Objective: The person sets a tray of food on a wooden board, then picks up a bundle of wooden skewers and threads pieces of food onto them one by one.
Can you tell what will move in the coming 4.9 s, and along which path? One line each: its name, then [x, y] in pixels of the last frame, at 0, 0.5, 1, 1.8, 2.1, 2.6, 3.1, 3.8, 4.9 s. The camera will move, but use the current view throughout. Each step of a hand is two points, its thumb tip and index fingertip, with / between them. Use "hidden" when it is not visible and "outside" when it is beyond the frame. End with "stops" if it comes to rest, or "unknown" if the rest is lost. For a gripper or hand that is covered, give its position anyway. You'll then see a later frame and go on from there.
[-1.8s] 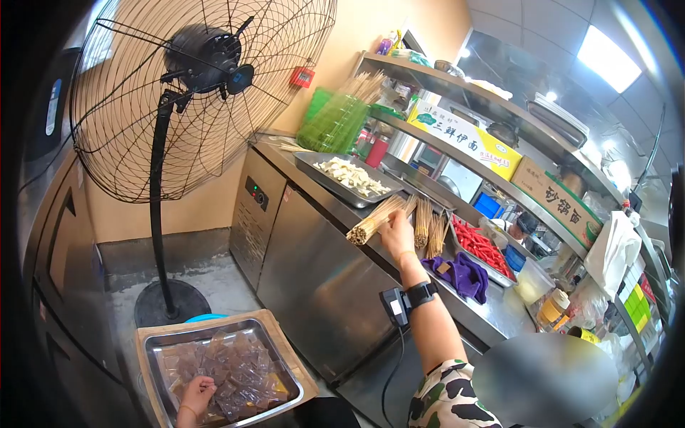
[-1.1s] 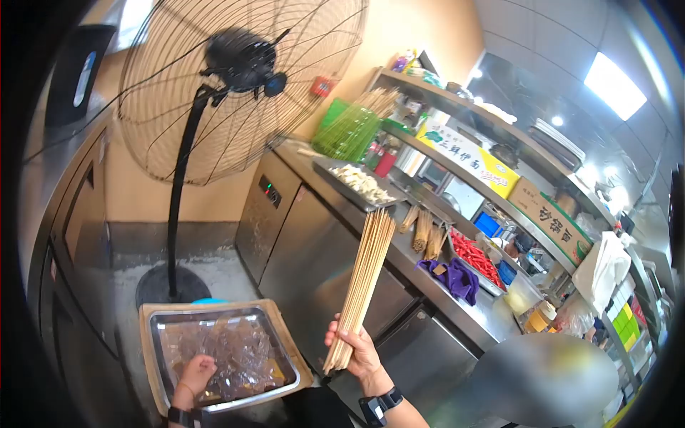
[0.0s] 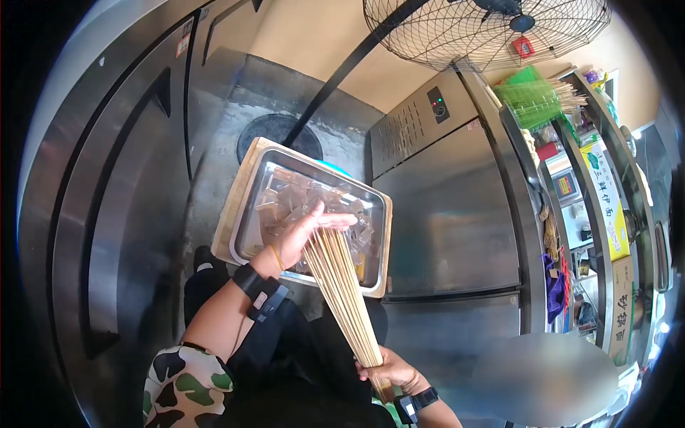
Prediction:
bundle of wooden skewers: [351, 308] [354, 306] [348, 286] [367, 308] [369, 312] [366, 320] [365, 317] [364, 313] [368, 311]
left hand: [318, 200]/[350, 219] [339, 229]/[354, 232] [329, 216]/[339, 223] [353, 234]/[350, 229] [344, 229]/[341, 224] [348, 244]/[343, 240] [344, 249]/[341, 246] [356, 286]/[354, 284] [358, 249]/[350, 228]
right hand: [363, 375]/[356, 357] [364, 368]/[349, 356] [334, 254]/[325, 244] [358, 295]/[348, 272] [362, 294]/[351, 276] [360, 297]/[346, 284] [359, 287]/[348, 273] [362, 277]/[353, 263] [362, 283]/[350, 266]

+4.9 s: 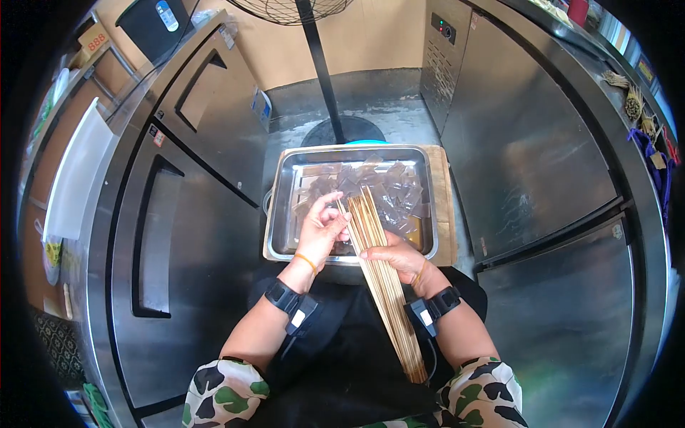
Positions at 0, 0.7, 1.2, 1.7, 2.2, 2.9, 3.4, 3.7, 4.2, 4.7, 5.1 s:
bundle of wooden skewers: [386, 286] [396, 275] [384, 276] [381, 273] [393, 275] [405, 287] [406, 286] [405, 283] [400, 279] [387, 276] [386, 278]
left hand: [350, 215]/[343, 196] [352, 220]/[355, 207] [346, 215]/[347, 206] [345, 210]/[344, 201] [363, 256]/[368, 253] [380, 260]/[377, 258] [387, 268]/[383, 267] [369, 253]/[369, 252] [333, 215]/[331, 209] [327, 199]/[329, 201] [331, 202]/[334, 204]
right hand: [363, 252]/[357, 236] [375, 250]/[372, 239] [365, 247]/[357, 240] [368, 243]/[355, 236] [374, 236]/[369, 229] [379, 242]/[377, 232] [380, 246]/[380, 239] [381, 248]/[382, 238] [374, 249]/[374, 238] [359, 250]/[363, 241] [357, 250]/[359, 239]

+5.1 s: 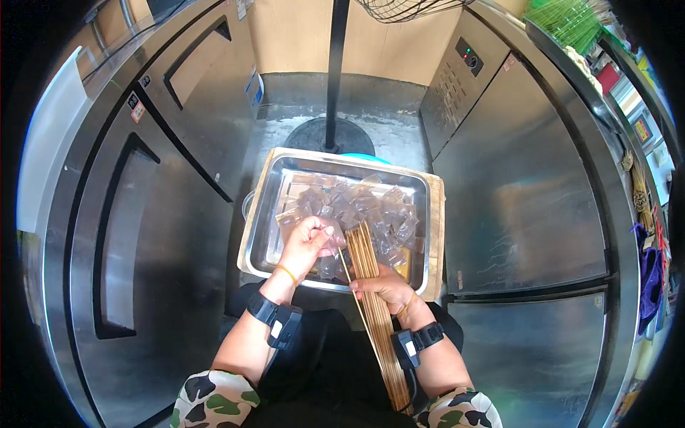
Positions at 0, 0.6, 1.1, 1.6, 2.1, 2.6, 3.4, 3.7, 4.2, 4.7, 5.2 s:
bundle of wooden skewers: [379, 317] [377, 314] [377, 316] [379, 326] [379, 327] [381, 325] [392, 318] [398, 313] [398, 309] [392, 304] [382, 314]
translucent brown food slice: [333, 238] [339, 251] [343, 269] [334, 259] [342, 261] [348, 275] [360, 284] [369, 287] [367, 278] [363, 279] [356, 294]
translucent brown food slice: hidden hidden hidden hidden hidden hidden hidden hidden [292, 226] [353, 246] [348, 264]
left hand: [330, 228]/[332, 229] [337, 239]/[333, 232] [341, 258]/[341, 255] [325, 247]/[320, 235] [334, 241]/[338, 233] [350, 275]/[334, 260] [363, 274]/[356, 272] [372, 282]/[367, 279] [301, 232]/[299, 230] [362, 253]/[357, 254] [355, 263]/[350, 264]
right hand: [352, 285]/[354, 271] [352, 284]/[353, 268] [352, 280]/[349, 265] [355, 302]/[355, 285] [356, 302]/[355, 283] [360, 292]/[357, 267] [378, 288]/[376, 267] [385, 280]/[382, 271] [386, 278]/[382, 264] [376, 283]/[373, 257] [363, 310]/[361, 277]

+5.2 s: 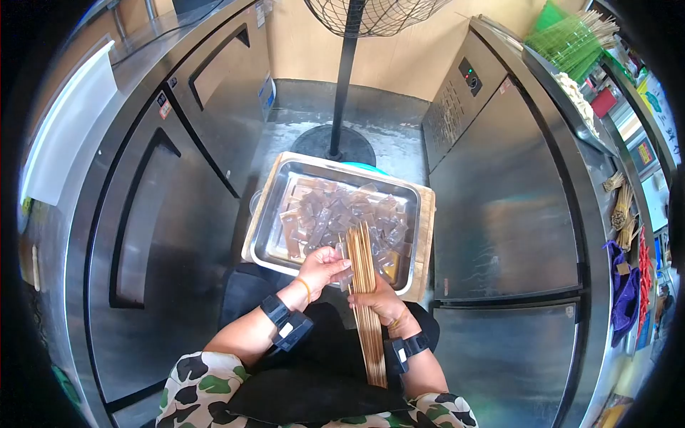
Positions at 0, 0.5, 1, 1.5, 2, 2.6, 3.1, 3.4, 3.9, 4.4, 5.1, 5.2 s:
bundle of wooden skewers: [367, 305] [371, 304] [380, 299] [376, 298] [372, 298] [371, 299] stops
translucent brown food slice: [346, 286] [349, 305] [355, 312] [356, 309] [352, 310] [351, 310] [347, 310] [347, 310] hidden hidden hidden hidden
translucent brown food slice: [341, 260] [348, 264] [353, 276] [351, 271] [344, 273] [343, 273] [340, 281] stops
translucent brown food slice: hidden hidden hidden hidden [292, 221] [301, 232] [333, 229] [340, 235] [336, 244] [334, 247] [334, 236] [335, 237]
left hand: [347, 259]/[343, 260] [354, 272]/[353, 267] [359, 273]/[351, 269] [357, 245]/[355, 247] [299, 231]/[290, 215] [302, 231]/[300, 230] [332, 223]/[331, 220] [339, 234]/[337, 230] [335, 231]/[333, 227] [330, 238]/[327, 229] [331, 231]/[330, 223] [332, 232]/[333, 224]
right hand: [351, 300]/[352, 272] [354, 294]/[358, 269] [375, 278]/[363, 272] [362, 278]/[360, 264] [358, 282]/[357, 268] [355, 282]/[352, 267] stops

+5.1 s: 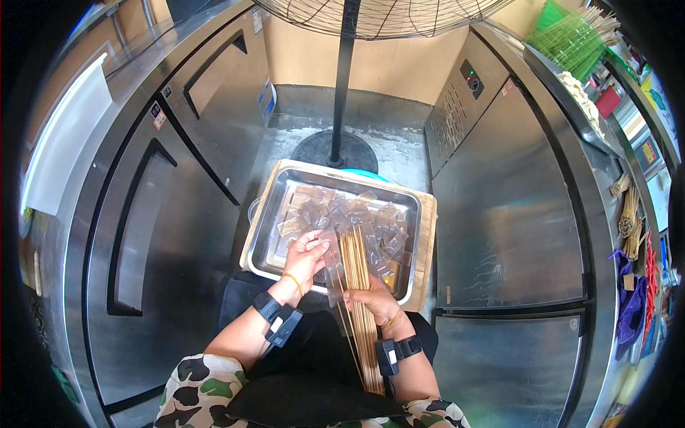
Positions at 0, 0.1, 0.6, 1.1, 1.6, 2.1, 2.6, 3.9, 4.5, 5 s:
bundle of wooden skewers: [362, 309] [362, 310] [364, 311] [364, 310] [366, 308] [365, 309] [379, 299] [377, 305] [370, 305] [367, 304]
translucent brown food slice: [334, 291] [334, 292] [340, 295] [341, 294] [344, 322] [344, 320] [348, 318] [352, 324] hidden hidden
translucent brown food slice: [330, 246] [331, 247] [338, 262] [341, 262] [346, 273] [343, 280] [350, 279] [354, 273] [349, 269] [346, 276]
left hand: [327, 242]/[326, 233] [328, 243]/[329, 234] [338, 264]/[336, 252] [339, 275]/[330, 257] [344, 303]/[343, 286] [342, 283]/[338, 280] [351, 279]/[346, 274] [354, 277]/[346, 258] [351, 258]/[352, 259] [290, 229]/[290, 217]
right hand: [345, 295]/[343, 278] [345, 295]/[344, 279] [348, 291]/[347, 276] [351, 292]/[352, 274] [352, 295]/[356, 272] [349, 295]/[351, 274] [379, 286]/[365, 274] [365, 284]/[366, 273] [356, 287]/[357, 271] [353, 288]/[352, 271]

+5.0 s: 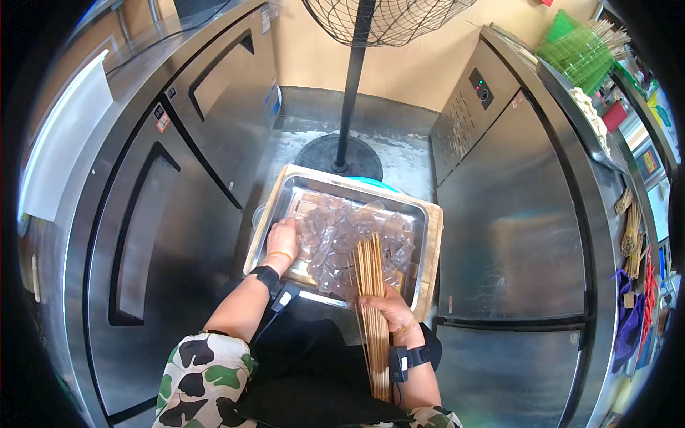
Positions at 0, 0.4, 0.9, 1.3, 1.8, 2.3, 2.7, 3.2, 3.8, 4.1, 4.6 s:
bundle of wooden skewers: [375, 317] [372, 319] [371, 319] [365, 321] [358, 323] [362, 325] [365, 331] [370, 336] [367, 336] [367, 334] [370, 330]
translucent brown food slice: [354, 289] [351, 289] [350, 288] [342, 293] [333, 299] [336, 302] hidden hidden hidden hidden hidden
translucent brown food slice: hidden hidden [290, 232] [315, 256] [321, 255] [328, 266] [328, 274] [335, 292] [332, 278] [331, 277] [343, 289]
left hand: [296, 237]/[296, 225] [297, 241]/[299, 235] [295, 244]/[294, 242] [311, 245]/[314, 243] [319, 249]/[321, 242] [329, 264]/[331, 258] [330, 262]/[327, 252] [335, 283]/[337, 277] [326, 266]/[332, 253] [327, 266]/[327, 260] [340, 285]/[334, 273]
right hand: [362, 301]/[361, 283] [359, 301]/[358, 283] [356, 298]/[355, 283] [349, 301]/[349, 286] [338, 305]/[339, 286] [344, 305]/[343, 286] [346, 314]/[344, 293] [352, 320]/[347, 295] [349, 320]/[346, 295] [349, 318]/[346, 294] [355, 308]/[353, 288]

